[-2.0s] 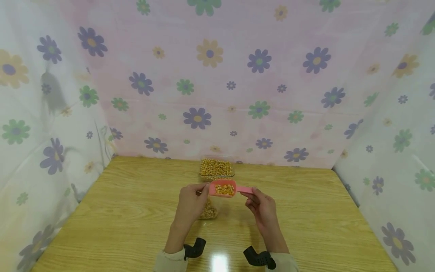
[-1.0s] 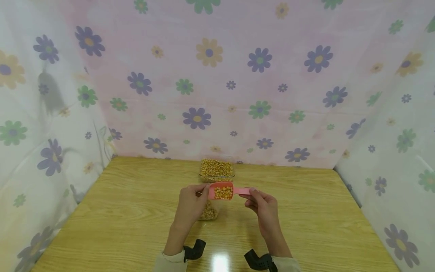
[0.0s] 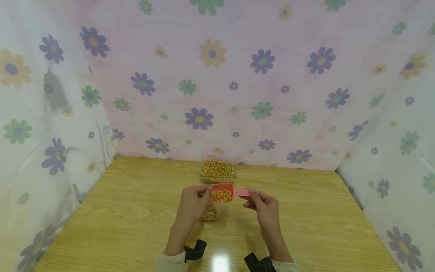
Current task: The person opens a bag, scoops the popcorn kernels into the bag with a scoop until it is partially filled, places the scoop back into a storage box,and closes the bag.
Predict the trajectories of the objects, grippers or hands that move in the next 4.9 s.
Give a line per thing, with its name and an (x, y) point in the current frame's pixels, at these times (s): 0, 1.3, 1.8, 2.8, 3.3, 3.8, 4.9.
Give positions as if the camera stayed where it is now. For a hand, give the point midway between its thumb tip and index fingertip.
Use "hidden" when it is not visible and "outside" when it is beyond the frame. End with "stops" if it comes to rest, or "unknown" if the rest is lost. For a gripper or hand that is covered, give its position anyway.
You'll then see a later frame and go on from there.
pink plastic scoop: (226, 193) (228, 193) (229, 192) (231, 193) (239, 183) (236, 167) (231, 171)
right hand: (244, 189) (244, 189) (245, 189) (243, 192) (251, 182) (237, 166) (242, 170)

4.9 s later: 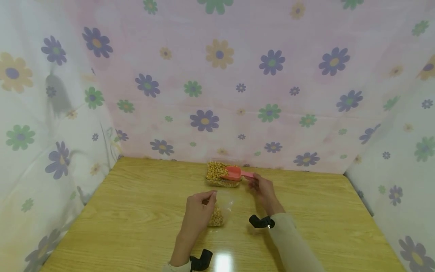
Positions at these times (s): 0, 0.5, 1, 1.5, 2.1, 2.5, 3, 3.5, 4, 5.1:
pink plastic scoop: (237, 174) (235, 172) (236, 172) (236, 180) (238, 191) (237, 194) (236, 196) stops
right hand: (248, 173) (249, 174) (251, 176) (252, 185) (257, 195) (256, 194) stops

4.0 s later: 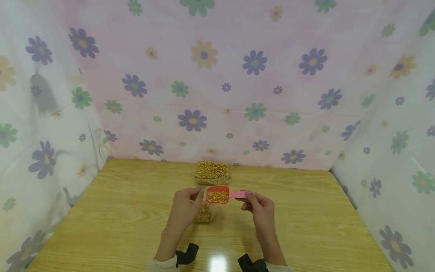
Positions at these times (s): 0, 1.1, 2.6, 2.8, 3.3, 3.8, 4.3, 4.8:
pink plastic scoop: (222, 194) (222, 194) (222, 195) (222, 193) (232, 186) (229, 167) (221, 172) (221, 172)
right hand: (240, 191) (239, 191) (232, 193) (234, 192) (247, 186) (233, 165) (228, 167) (232, 171)

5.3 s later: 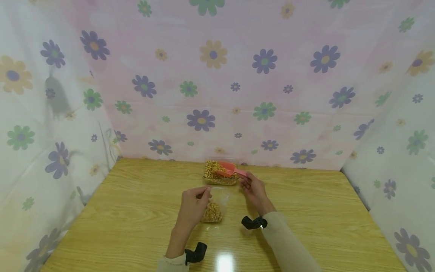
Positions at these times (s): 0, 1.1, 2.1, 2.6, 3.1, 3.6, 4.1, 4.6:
pink plastic scoop: (229, 170) (229, 180) (236, 192) (235, 193) (232, 194) stops
right hand: (241, 171) (247, 183) (256, 193) (253, 193) (249, 193) stops

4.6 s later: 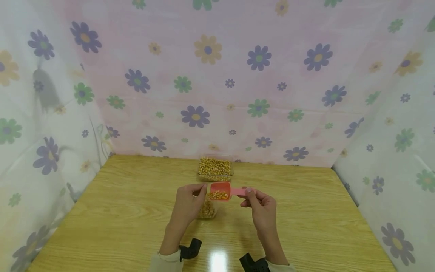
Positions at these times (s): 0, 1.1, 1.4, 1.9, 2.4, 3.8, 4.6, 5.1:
pink plastic scoop: (224, 191) (223, 192) (229, 187) (235, 165) (225, 169) (226, 178) (223, 191) (223, 191)
right hand: (240, 188) (237, 189) (246, 186) (242, 163) (231, 163) (245, 181) (241, 191) (240, 190)

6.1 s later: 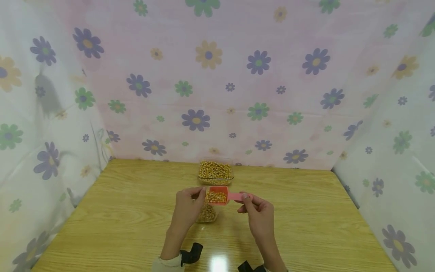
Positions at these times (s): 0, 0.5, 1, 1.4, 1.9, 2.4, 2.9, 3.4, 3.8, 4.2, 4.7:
pink plastic scoop: (223, 196) (224, 196) (227, 192) (240, 182) (234, 166) (229, 170) (223, 172) (225, 171) (230, 168) (229, 171) (226, 183)
right hand: (237, 194) (236, 194) (243, 192) (253, 183) (236, 165) (229, 166) (233, 168) (238, 172) (244, 171) (246, 176) (246, 187)

